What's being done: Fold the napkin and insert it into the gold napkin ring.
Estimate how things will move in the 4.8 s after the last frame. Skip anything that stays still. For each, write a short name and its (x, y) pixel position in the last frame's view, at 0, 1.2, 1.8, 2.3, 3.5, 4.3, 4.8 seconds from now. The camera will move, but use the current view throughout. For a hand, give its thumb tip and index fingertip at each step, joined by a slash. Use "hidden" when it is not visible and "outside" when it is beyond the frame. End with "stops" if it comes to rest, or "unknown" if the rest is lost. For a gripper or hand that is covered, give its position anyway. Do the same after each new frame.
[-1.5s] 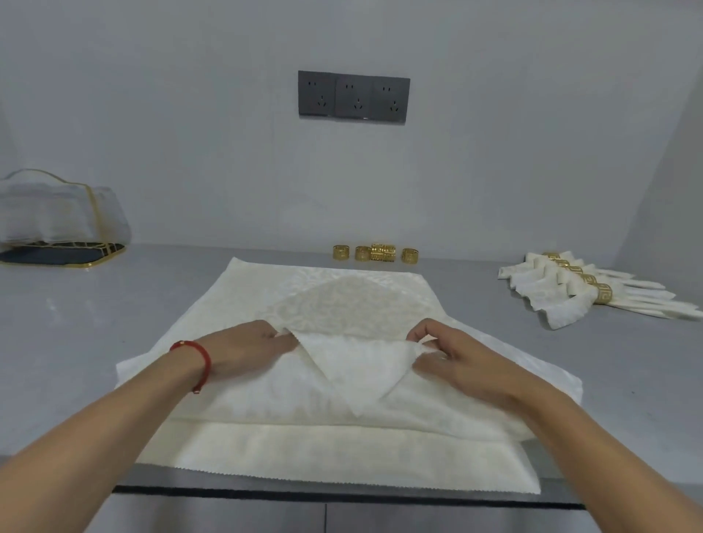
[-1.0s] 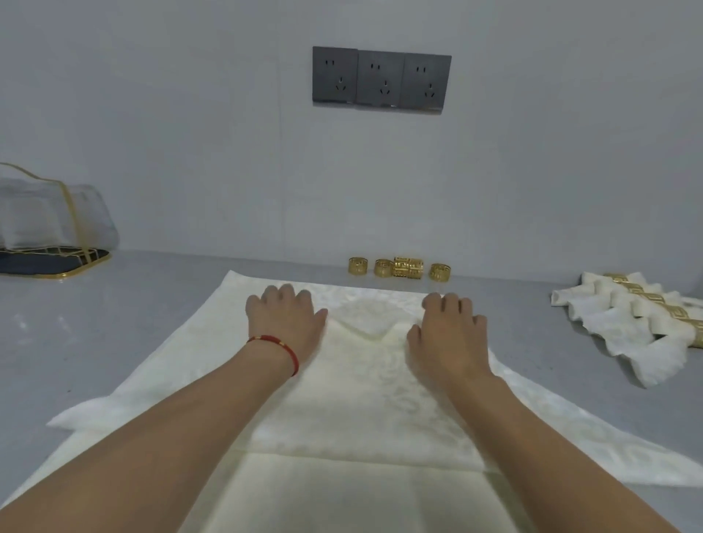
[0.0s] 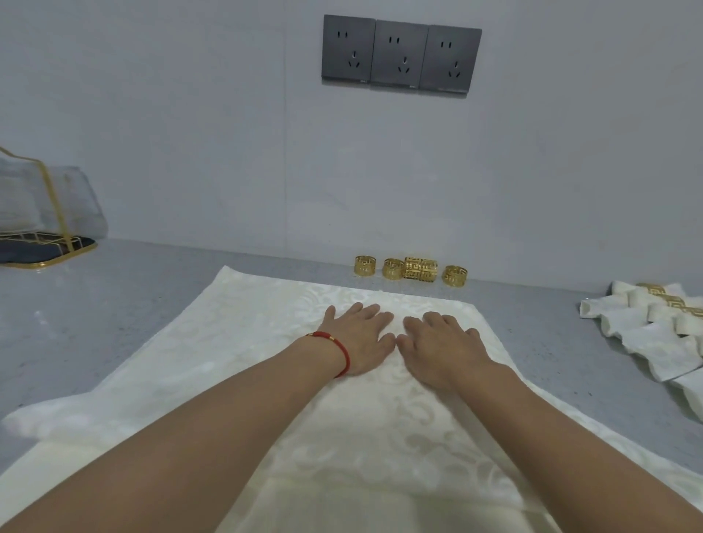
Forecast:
cream patterned napkin: (379, 418) (366, 424) (373, 426) (369, 431) (374, 426) (378, 425) (378, 415)
left hand: (390, 331)/(388, 312) (372, 305)/(372, 307) (363, 294)/(368, 303) (369, 295)/(375, 304) (356, 307)/(374, 311) (353, 311)/(370, 318) (344, 323)/(362, 326)
right hand: (404, 331)/(409, 332) (396, 304)/(386, 306) (401, 300)/(391, 297) (398, 303)/(385, 305) (399, 312)/(388, 316) (402, 320)/(394, 322) (405, 328)/(396, 324)

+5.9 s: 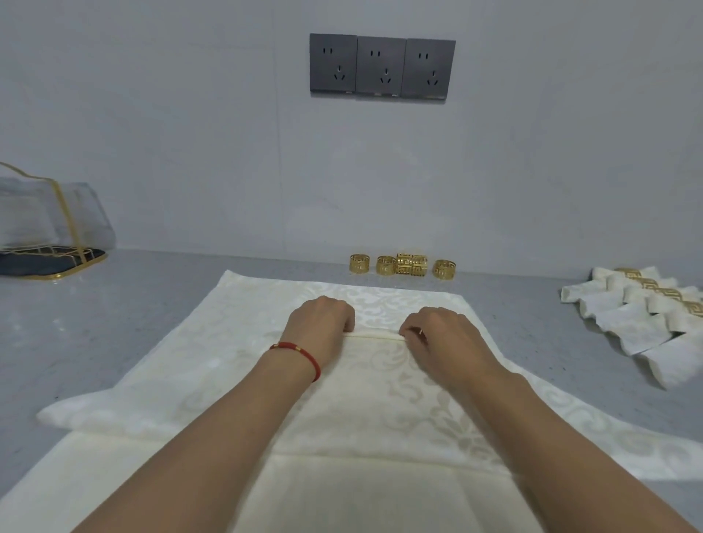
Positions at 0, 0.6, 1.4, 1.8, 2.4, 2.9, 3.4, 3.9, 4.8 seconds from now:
left hand: (324, 328)/(349, 333) (324, 322)/(342, 325) (320, 334)/(341, 337) (325, 337)/(335, 335) (320, 353)/(334, 353) (311, 353)/(331, 360) (321, 347)/(328, 350) (317, 363)/(326, 358) (322, 361)/(327, 359)
right hand: (413, 328)/(403, 338) (420, 343)/(413, 350) (415, 350)/(411, 350) (406, 347)/(410, 349) (424, 356)/(413, 359) (424, 365)/(420, 372) (420, 351)/(418, 356) (420, 367)/(419, 364) (421, 366)/(419, 369)

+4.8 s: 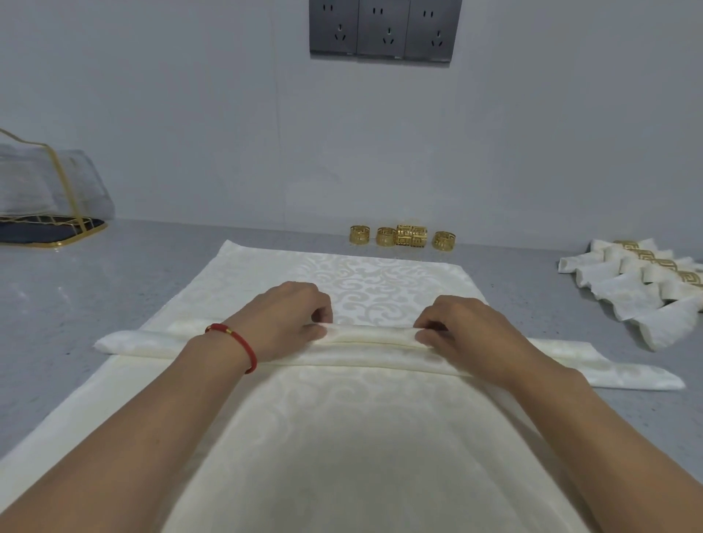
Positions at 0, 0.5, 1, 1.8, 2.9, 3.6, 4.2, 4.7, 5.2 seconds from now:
cream patterned napkin: (371, 347) (374, 339) (374, 348) (345, 350) (400, 364) (421, 360) (407, 365) (393, 357) (398, 353)
left hand: (323, 323)/(328, 321) (318, 319)/(330, 327) (315, 334)/(335, 334) (337, 341)/(327, 342) (365, 350)/(361, 344) (364, 345)/(355, 338) (363, 349)/(355, 336) (361, 347)/(361, 340) (385, 348)/(365, 345)
right hand: (419, 327)/(418, 331) (424, 325)/(423, 330) (425, 345)/(426, 344) (354, 333)/(370, 299) (390, 316)/(383, 318) (424, 340)/(442, 327) (425, 353)/(430, 352) (415, 344)/(427, 342) (410, 339)/(416, 326)

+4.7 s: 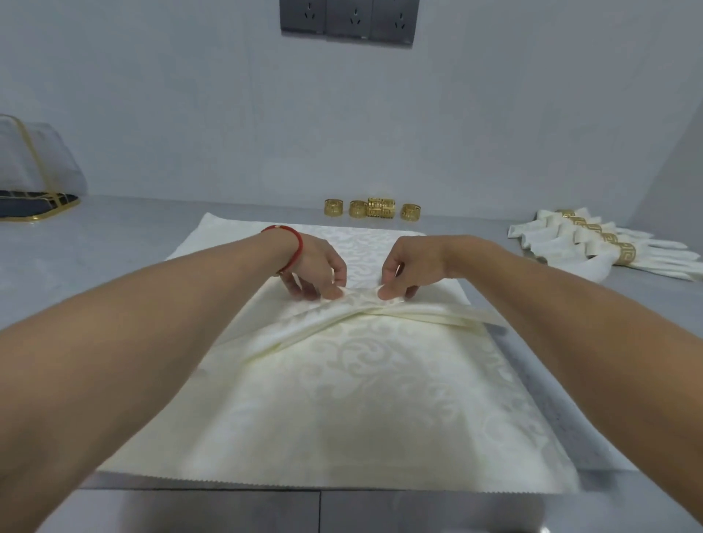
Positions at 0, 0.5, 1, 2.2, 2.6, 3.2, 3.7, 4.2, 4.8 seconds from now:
cream patterned napkin: (362, 306) (366, 301) (369, 299) (357, 272) (307, 243) (303, 240) (319, 237) (332, 245) (335, 250)
gold napkin ring: (388, 208) (388, 208) (388, 208) (388, 208) (388, 208) (398, 212) (437, 243) (410, 248) (406, 261)
left hand: (335, 298)/(335, 293) (355, 297)/(338, 296) (364, 295)/(360, 282) (340, 282)/(338, 261) (284, 254)/(280, 246) (288, 253)/(279, 246) (298, 257)/(287, 249) (313, 261)/(303, 251) (319, 266)/(309, 256)
right hand: (380, 294)/(391, 293) (376, 289)/(381, 278) (377, 297)/(371, 289) (410, 250)/(395, 252) (394, 219)/(390, 218) (396, 214)/(400, 206) (443, 240)/(442, 233) (414, 250)/(413, 231) (408, 278)/(407, 250)

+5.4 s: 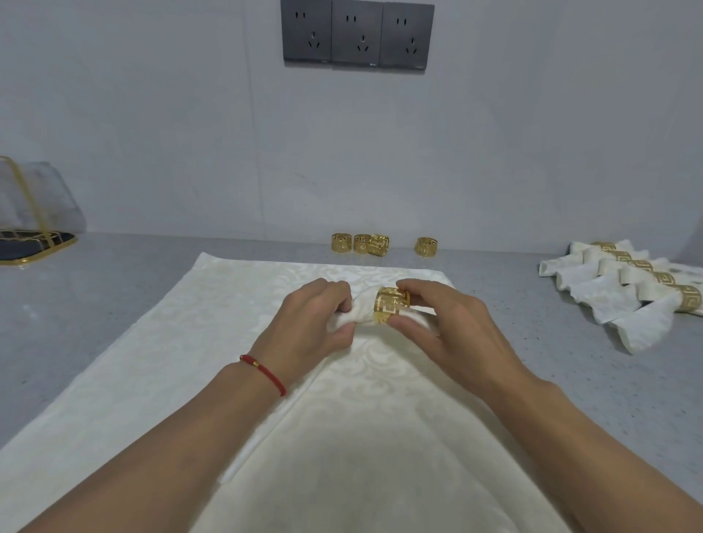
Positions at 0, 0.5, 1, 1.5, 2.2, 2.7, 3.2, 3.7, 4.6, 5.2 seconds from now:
cream patterned napkin: (359, 310) (370, 296) (385, 310) (382, 323) (378, 322) (376, 318) (377, 294) (464, 268) outside (693, 318)
gold napkin ring: (391, 306) (396, 296) (412, 310) (407, 322) (358, 322) (376, 318) (384, 291) (510, 258) outside outside
left hand: (347, 324)/(341, 311) (339, 312)/(340, 304) (350, 308)/(358, 316) (358, 336)/(360, 326) (368, 337)/(367, 305) (369, 323)/(370, 292) (371, 302)/(371, 275) (449, 269)/(439, 253) outside (684, 304)/(659, 289)
right hand: (393, 317)/(397, 283) (414, 301)/(398, 297) (416, 313)/(408, 314) (407, 322)/(406, 330) (405, 324)/(404, 317) (406, 293)/(412, 313) (398, 319)/(395, 306) (516, 235)/(495, 268) outside outside

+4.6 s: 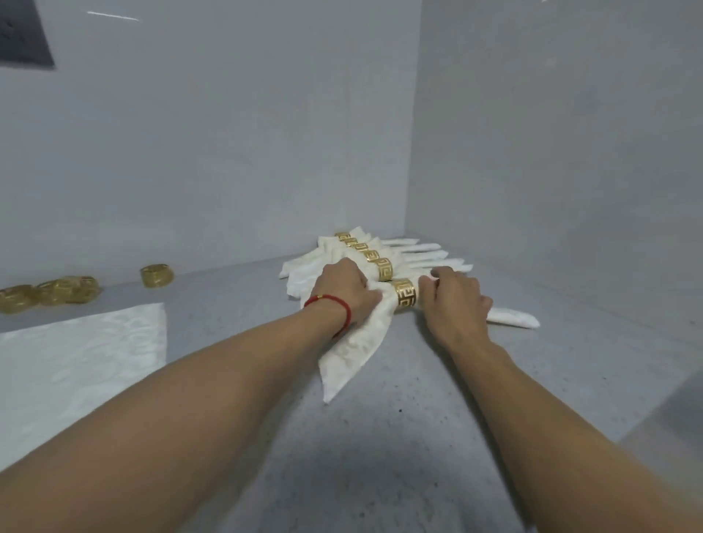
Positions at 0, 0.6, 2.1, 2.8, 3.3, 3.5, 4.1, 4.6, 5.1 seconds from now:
cream patterned napkin: (390, 302) (385, 287) (401, 283) (401, 283) (401, 283) (401, 283) (401, 283) (401, 283) hidden
gold napkin ring: (404, 293) (398, 279) (279, 339) (279, 339) (279, 339) (279, 339) hidden hidden hidden
cream patterned napkin: (66, 368) (66, 368) outside outside outside outside (3, 480) (21, 498) (32, 506)
left hand: (380, 289)/(367, 301) (374, 276)/(357, 268) unknown
right hand: (430, 276)/(432, 277) (424, 294)/(427, 278) outside outside unknown

